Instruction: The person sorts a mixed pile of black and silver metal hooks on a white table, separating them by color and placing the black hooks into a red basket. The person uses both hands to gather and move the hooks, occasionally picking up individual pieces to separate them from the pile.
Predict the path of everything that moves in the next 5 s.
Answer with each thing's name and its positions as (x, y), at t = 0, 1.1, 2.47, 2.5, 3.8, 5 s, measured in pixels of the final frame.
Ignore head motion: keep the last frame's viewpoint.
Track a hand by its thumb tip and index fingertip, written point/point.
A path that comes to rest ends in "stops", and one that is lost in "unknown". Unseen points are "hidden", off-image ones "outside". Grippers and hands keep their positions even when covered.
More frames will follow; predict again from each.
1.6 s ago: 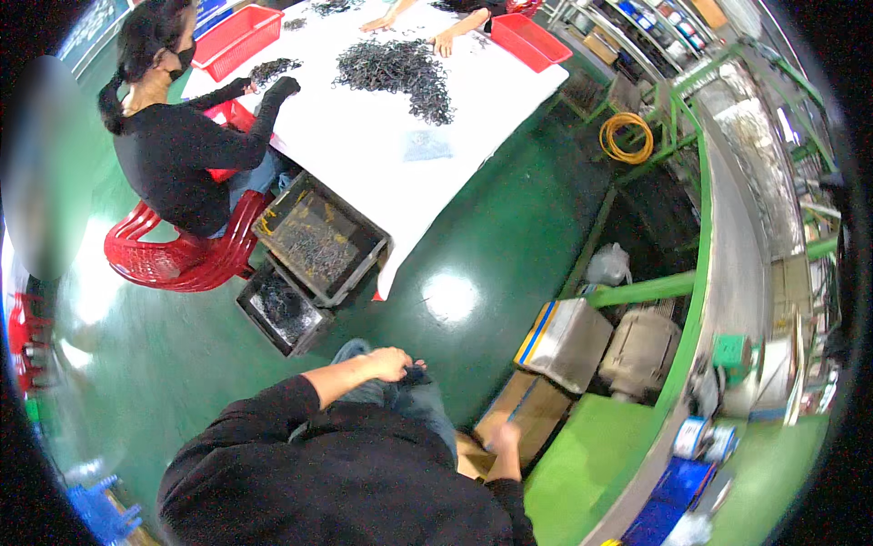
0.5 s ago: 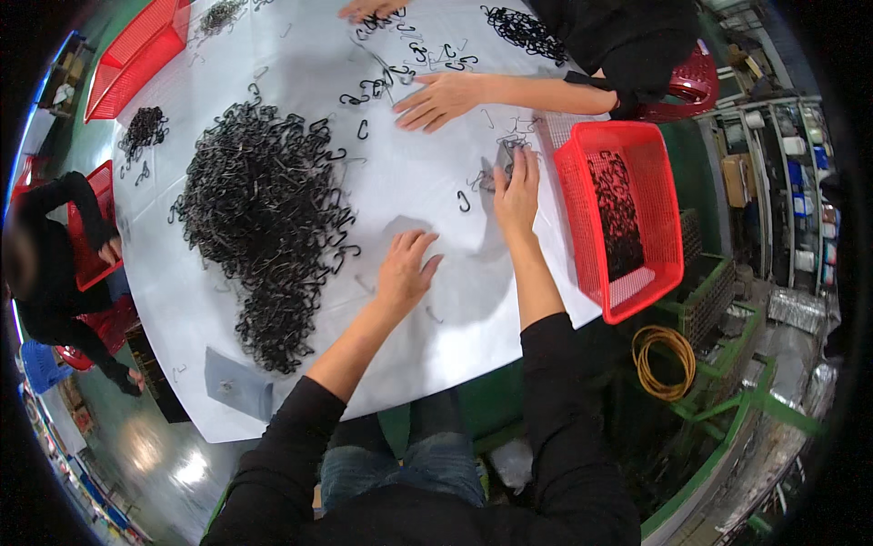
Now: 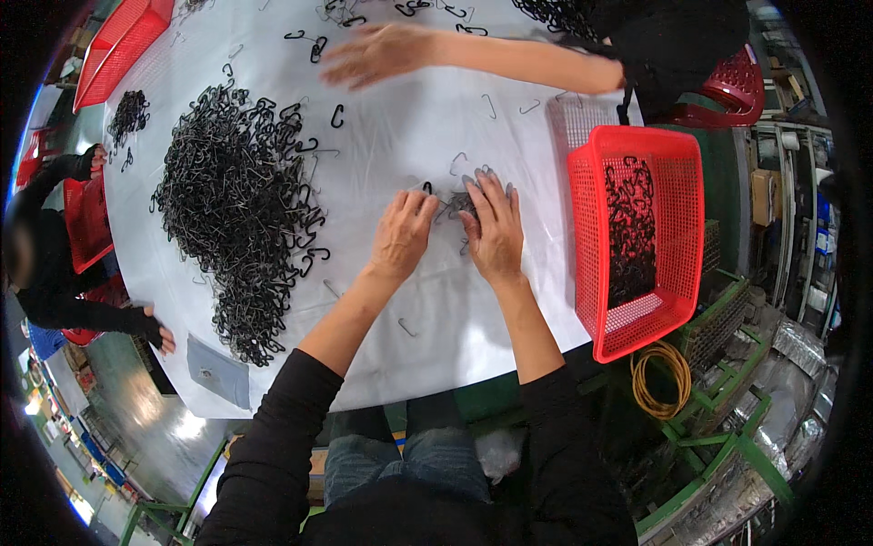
large pile of mixed hooks: (239, 202) (239, 202) (222, 208) (221, 204) (189, 133) (168, 165)
bunch of silver hooks: (467, 205) (345, 289) stops
left hand: (432, 215)/(435, 201) (354, 312)/(350, 291) (289, 296)/(237, 283) (288, 287)/(237, 272) (283, 165)/(279, 127) (228, 211)/(237, 186)
right hand: (462, 210)/(471, 183) (579, 196)/(589, 188) (288, 283)/(289, 243) (287, 272)/(286, 233) (289, 147)/(284, 124) (233, 59)/(255, 33)

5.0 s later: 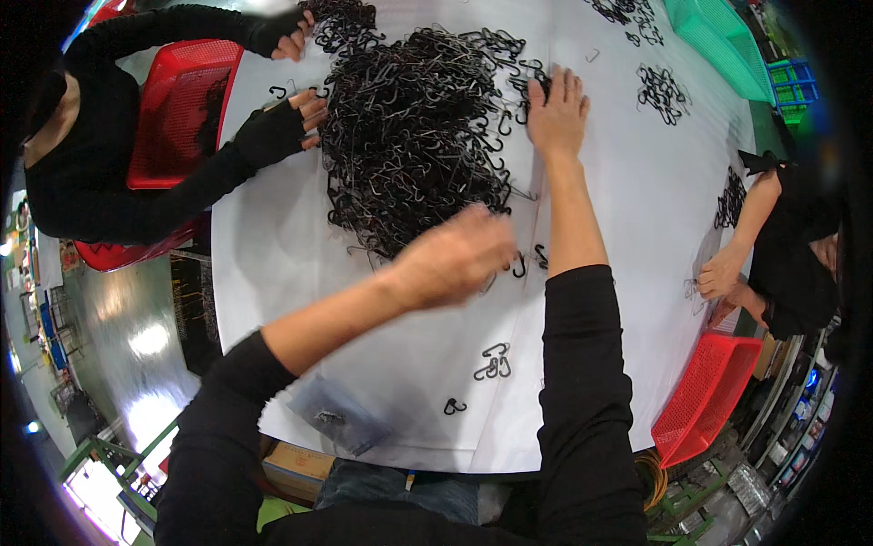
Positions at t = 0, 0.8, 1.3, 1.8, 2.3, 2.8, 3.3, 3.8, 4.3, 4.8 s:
bunch of black hooks: hidden hidden hidden hidden hidden (560, 194) (553, 212) (500, 330) (400, 356) (390, 353)
small bunch of mixed hooks: (532, 85) (580, 341) stops
white table cover sheet: (634, 232) (634, 232) (634, 232) (634, 232) (630, 240) (646, 234) (653, 243) (644, 254) (616, 319) (616, 319)
left hand: (478, 269)/(510, 253) (492, 230)/(510, 199) (493, 242)/(509, 218) (475, 253)/(498, 230) (531, 281)/(527, 258) (533, 255)/(551, 224) (576, 149)/(584, 112) (522, 331)/(546, 317) (398, 388)/(430, 385) (440, 369)/(465, 347)
right hand: (530, 80)/(557, 68) (508, 228)/(539, 195) (546, 209)/(563, 202) (527, 204)/(551, 162) (556, 236)/(581, 203) (583, 228)/(589, 221) (593, 233)/(596, 222) (583, 236)/(585, 222) (527, 351)/(543, 336) (648, 325)/(672, 313)

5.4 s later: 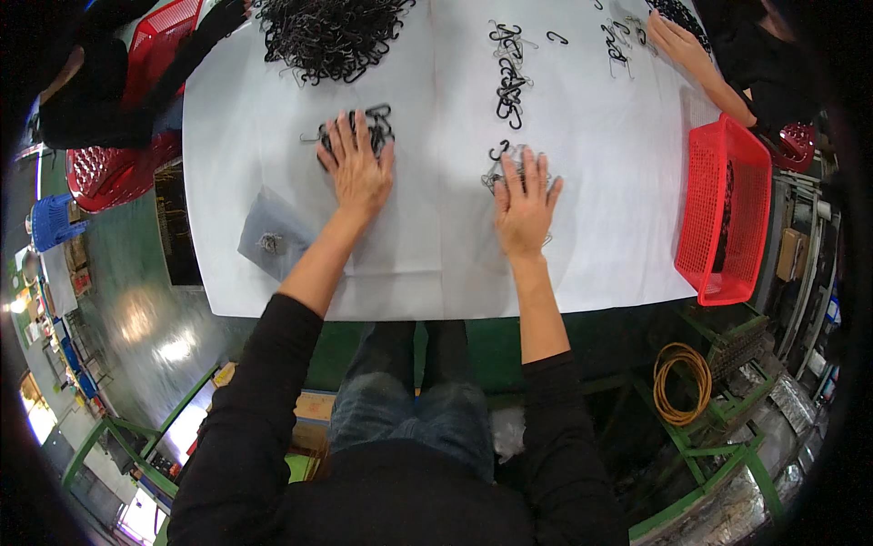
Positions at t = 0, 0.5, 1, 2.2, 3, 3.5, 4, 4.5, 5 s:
grey plastic pouch: (276, 238) (290, 249) (228, 276) (219, 309) (490, 229) stops
bunch of silver hooks: (516, 180) (474, 220) (348, 243) hidden hidden hidden hidden hidden hidden
few loose silver hooks: hidden hidden hidden hidden (296, 176) (262, 195) (257, 200) stops
left hand: (391, 146)/(357, 111) (299, 214)/(243, 204) (254, 276)/(215, 250) (220, 325)/(193, 296) (299, 180)/(293, 174) (267, 199)/(262, 196) (319, 194)/(312, 183) (323, 199)/(323, 202) (296, 195)/(300, 186)
right hand: (490, 183)/(500, 156) (505, 227)/(538, 203) (366, 239)/(381, 204) (200, 308)/(216, 277) (358, 114)/(364, 110) (384, 148)/(392, 144) (372, 174)/(382, 177) (408, 146)/(421, 145) (349, 178)/(356, 172)

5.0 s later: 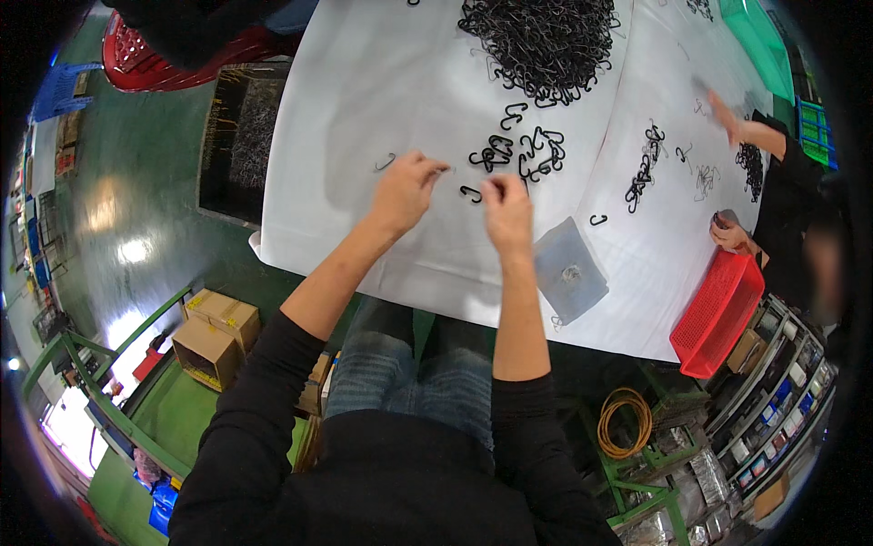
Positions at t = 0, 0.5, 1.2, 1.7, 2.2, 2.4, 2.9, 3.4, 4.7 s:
grey plastic pouch: (569, 270) (569, 270) (556, 258) (580, 291) (584, 300) stops
small bunch of mixed hooks: (645, 165) (645, 165) (645, 165) (645, 165) (645, 165) (645, 165) (625, 189) (609, 186) (612, 191)
few loose silver hooks: (385, 162) (367, 163) (320, 155) (312, 161) hidden hidden hidden hidden hidden
left hand: (431, 176)/(437, 169) (361, 187)/(356, 161) (365, 169)/(367, 133) (400, 179)/(398, 142) (300, 162)/(277, 134) (418, 190)/(405, 148) (509, 160)/(510, 123) (569, 186)/(577, 173) (581, 188)/(590, 200)
right hand: (490, 185)/(495, 181) (504, 187)/(513, 183) (536, 282)/(579, 232) (564, 325)/(590, 273) (586, 252)/(609, 223) (645, 180)/(662, 171) (624, 187)/(627, 175) (612, 175)/(621, 174) (614, 189)/(621, 184)

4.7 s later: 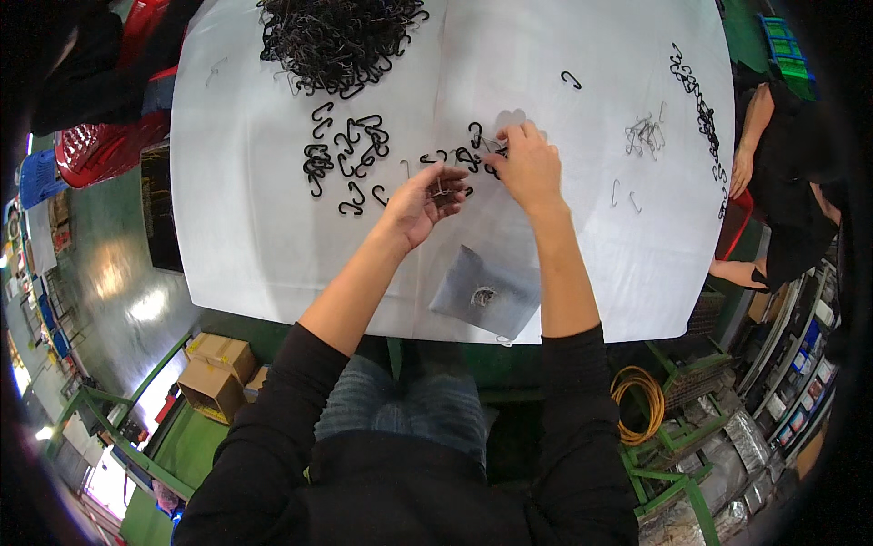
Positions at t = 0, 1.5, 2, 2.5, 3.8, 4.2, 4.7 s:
handful of silver hooks: (441, 192) (386, 214) (399, 226) (423, 219) (332, 229) (338, 223) (323, 217)
left hand: (438, 163)/(460, 173) (375, 190)/(401, 190) (391, 199)/(419, 205) (414, 195)/(441, 201) (324, 207)/(350, 208) (331, 200)/(357, 202) (315, 195)/(340, 198)
right hand: (492, 151)/(500, 142) (418, 191)/(431, 189) (536, 176)/(544, 173) (506, 155)/(514, 154) (419, 162)/(430, 161) (420, 227)/(428, 219) (406, 179)/(409, 172)

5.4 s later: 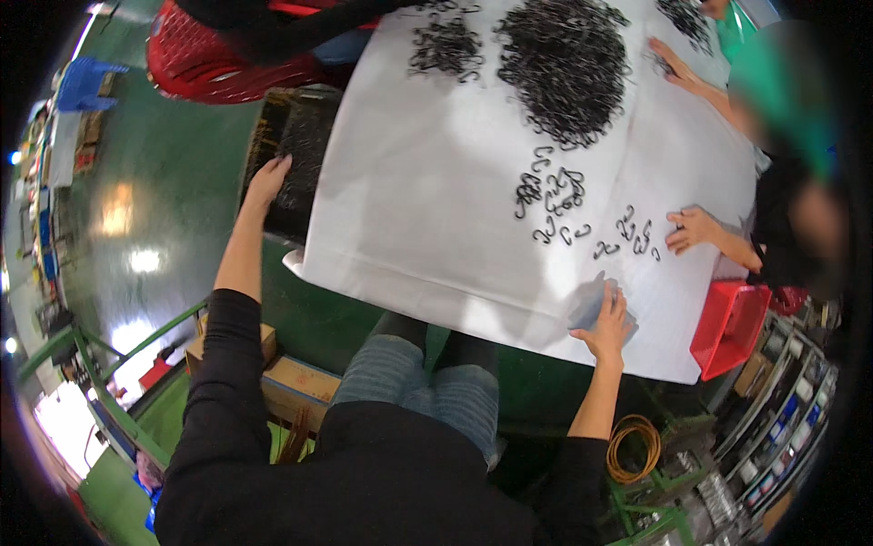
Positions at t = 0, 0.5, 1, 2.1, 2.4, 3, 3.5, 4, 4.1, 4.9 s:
large pile of mixed hooks: (562, 68) (562, 68) (562, 68) (562, 68) (562, 68) (562, 64) (553, 60) (557, 58) (557, 56) (569, 48)
grey plastic pouch: (595, 310) (579, 315) (567, 335) (637, 323) (640, 322) (645, 329) stops
bunch of black hooks: (551, 195) (551, 195) (629, 230) (641, 262) (648, 261) (636, 257) stops
left hand: (286, 165)/(280, 160) (502, 170)/(505, 138) (599, 240)/(603, 209) (605, 294)/(610, 262) (614, 288)/(625, 258) (519, 133)/(500, 127) (541, 115)/(514, 110) (544, 88)/(532, 78) (546, 84)/(540, 70) (486, 129)/(488, 117)
right hand: (574, 335)/(609, 283) (536, 319)/(545, 293) (537, 360)/(542, 316) (615, 343)/(652, 318) (620, 345)/(657, 315) (594, 60)/(602, 45) (551, 79)/(548, 26) (554, 98)/(549, 33) (554, 89)/(549, 26) (583, 46)/(585, 9)

